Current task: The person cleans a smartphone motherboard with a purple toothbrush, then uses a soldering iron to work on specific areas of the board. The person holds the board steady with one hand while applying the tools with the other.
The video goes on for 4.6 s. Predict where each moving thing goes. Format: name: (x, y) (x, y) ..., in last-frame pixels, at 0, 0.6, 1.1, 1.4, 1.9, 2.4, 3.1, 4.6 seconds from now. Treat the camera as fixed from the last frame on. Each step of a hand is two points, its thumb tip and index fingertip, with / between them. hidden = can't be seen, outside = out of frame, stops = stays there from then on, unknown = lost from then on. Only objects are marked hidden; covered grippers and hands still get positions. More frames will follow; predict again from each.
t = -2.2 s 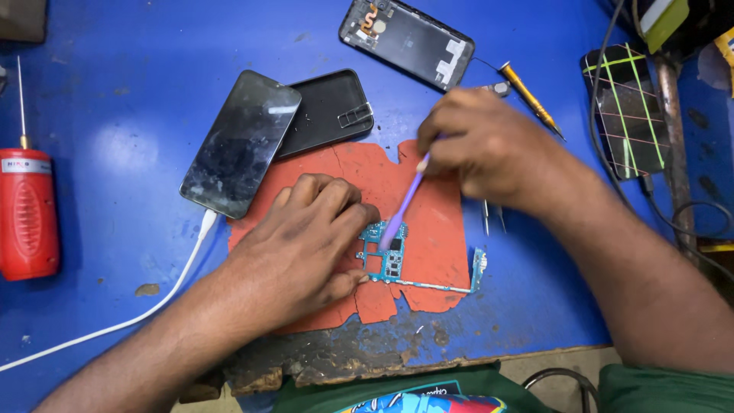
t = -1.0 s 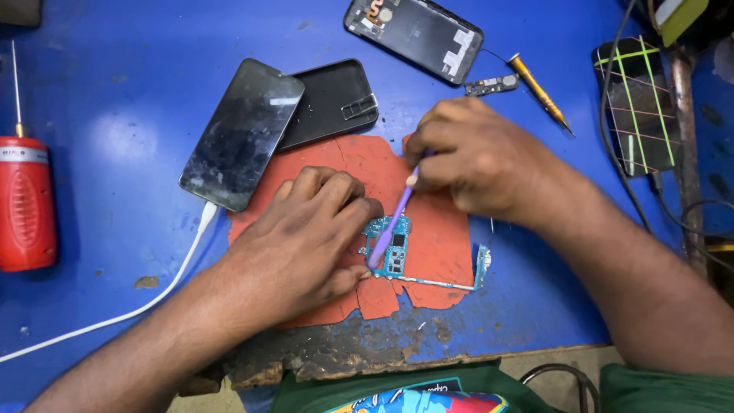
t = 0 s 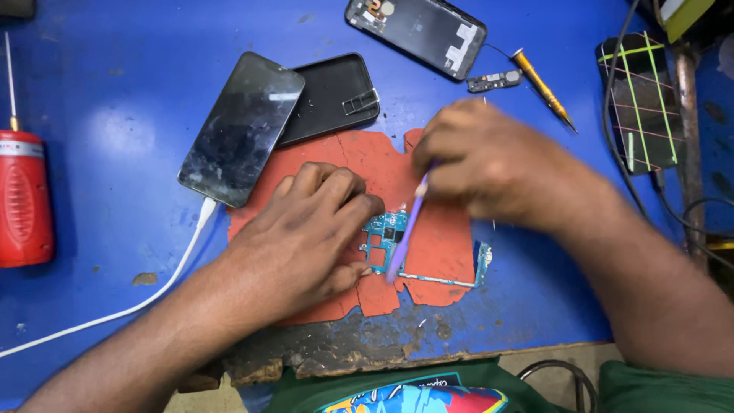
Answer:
purple toothbrush: (417, 203) (417, 215) (434, 172) (433, 167) (413, 194) (419, 180) (409, 191) (411, 219)
right hand: (462, 196)/(435, 193) (460, 201)/(444, 196) (455, 169)/(432, 168) (445, 163)/(440, 165) (450, 174)/(433, 178) (451, 172)/(435, 170) (449, 175)/(431, 174) (460, 204)/(432, 200)

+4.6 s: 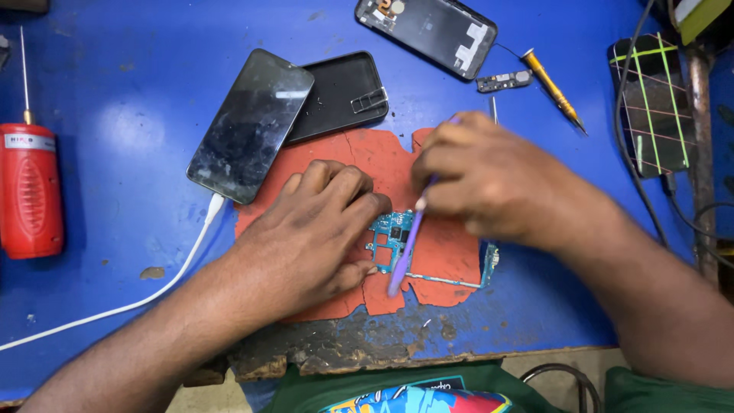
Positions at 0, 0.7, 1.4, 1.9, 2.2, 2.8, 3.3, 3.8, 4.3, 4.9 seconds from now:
purple toothbrush: (417, 219) (419, 217) (433, 167) (413, 195) (415, 191) (420, 192) (440, 171) (419, 206) (443, 169) (433, 186)
right hand: (467, 205)/(438, 200) (464, 203)/(442, 198) (452, 161)/(446, 159) (453, 172)/(437, 170) (462, 173)/(439, 171) (460, 174)/(450, 173) (463, 159)/(446, 159) (466, 190)/(442, 185) (468, 158)/(456, 158) (463, 179)/(434, 177)

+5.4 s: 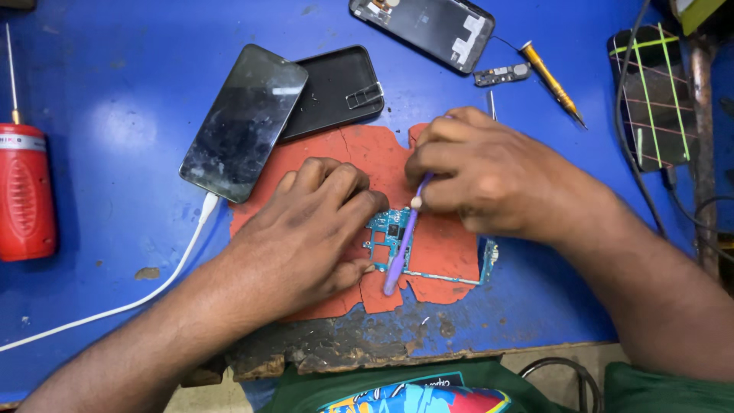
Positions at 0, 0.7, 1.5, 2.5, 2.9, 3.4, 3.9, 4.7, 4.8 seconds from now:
purple toothbrush: (413, 217) (424, 212) (428, 174) (410, 192) (427, 177) (420, 198) (439, 177) (454, 150) (468, 134)
left hand: (354, 272)/(380, 204) (356, 272)/(379, 206) (359, 271)/(381, 205) (356, 273)/(380, 207) (357, 269)/(382, 205) (359, 273)/(382, 205) (357, 273)/(381, 206) (360, 274)/(381, 206) (367, 278)/(383, 205)
right hand: (462, 202)/(438, 197) (463, 203)/(436, 200) (469, 168)/(455, 165) (449, 169)/(432, 170) (463, 171)/(436, 169) (465, 190)/(445, 184) (460, 168)/(434, 167) (511, 127)/(487, 133) (531, 109)/(494, 113)

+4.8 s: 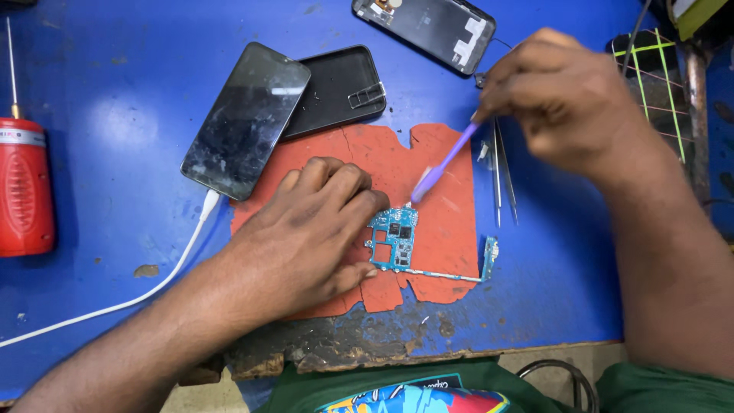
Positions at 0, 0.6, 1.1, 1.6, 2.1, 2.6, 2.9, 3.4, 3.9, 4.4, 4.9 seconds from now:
purple toothbrush: (467, 135) (496, 96) (453, 177) (439, 196) (417, 224) (419, 207) (410, 215) (422, 196) (422, 186) (426, 196) (420, 220)
left hand: (366, 278)/(382, 205) (373, 225)/(367, 219) (382, 275)/(392, 205) (360, 259)/(385, 213) (361, 259)/(383, 213) (358, 256)/(385, 213) (360, 256)/(386, 212) (352, 261)/(385, 212) (368, 243)/(390, 208) stops
right hand: (529, 111)/(493, 115) (537, 68)/(529, 76) (472, 168)/(464, 157) (450, 195)/(450, 192) (453, 203)/(438, 201) (456, 192)/(444, 190) (456, 203)/(440, 196) (443, 193)/(442, 188) (432, 204)/(437, 185) (451, 197)/(442, 193) (464, 196)/(448, 196)

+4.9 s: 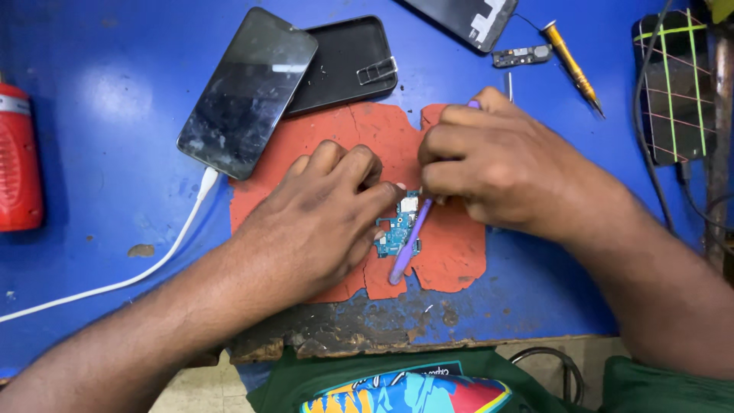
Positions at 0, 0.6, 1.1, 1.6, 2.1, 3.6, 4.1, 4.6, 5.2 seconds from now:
purple toothbrush: (427, 206) (435, 200) (483, 72) (494, 60) stops
left hand: (370, 230)/(391, 197) (371, 230)/(391, 199) (368, 225)/(384, 190) (363, 222)/(379, 188) (351, 223)/(371, 184) (349, 220)/(371, 176) (345, 220)/(366, 176) (344, 220)/(366, 176) (343, 217)/(371, 172)
right hand: (472, 182)/(456, 182) (457, 198)/(436, 185) (496, 73)/(495, 63) (498, 65)/(508, 48) unknown

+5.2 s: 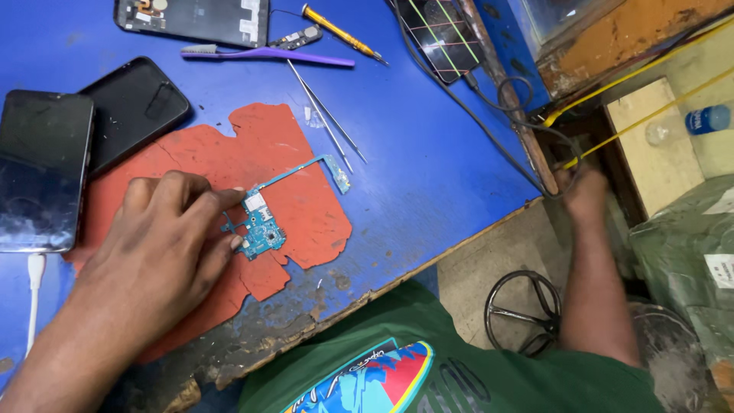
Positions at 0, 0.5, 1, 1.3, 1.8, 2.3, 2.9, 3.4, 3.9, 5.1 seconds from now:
yellow soldering iron: (568, 166) (502, 228) (513, 282) (600, 228) (393, 135) (418, 140) (411, 148) (409, 153) (404, 153) (395, 157)
left hand: (231, 245)/(238, 193) (242, 242)/(244, 195) (266, 238)/(254, 189) (289, 261)/(250, 187) (283, 252)/(234, 195) (268, 259)/(229, 193) (268, 259)/(212, 197) (269, 261)/(215, 197) (267, 262)/(215, 193) (258, 260)/(218, 199)
right hand: (555, 163)/(557, 157) (499, 197)/(499, 204) (493, 270)/(489, 279) (617, 224)/(587, 214) (406, 140)/(400, 121) (421, 147)/(407, 140) (407, 145)/(415, 135) (404, 148)/(410, 138) (400, 148)/(403, 140) (380, 161)/(379, 153)

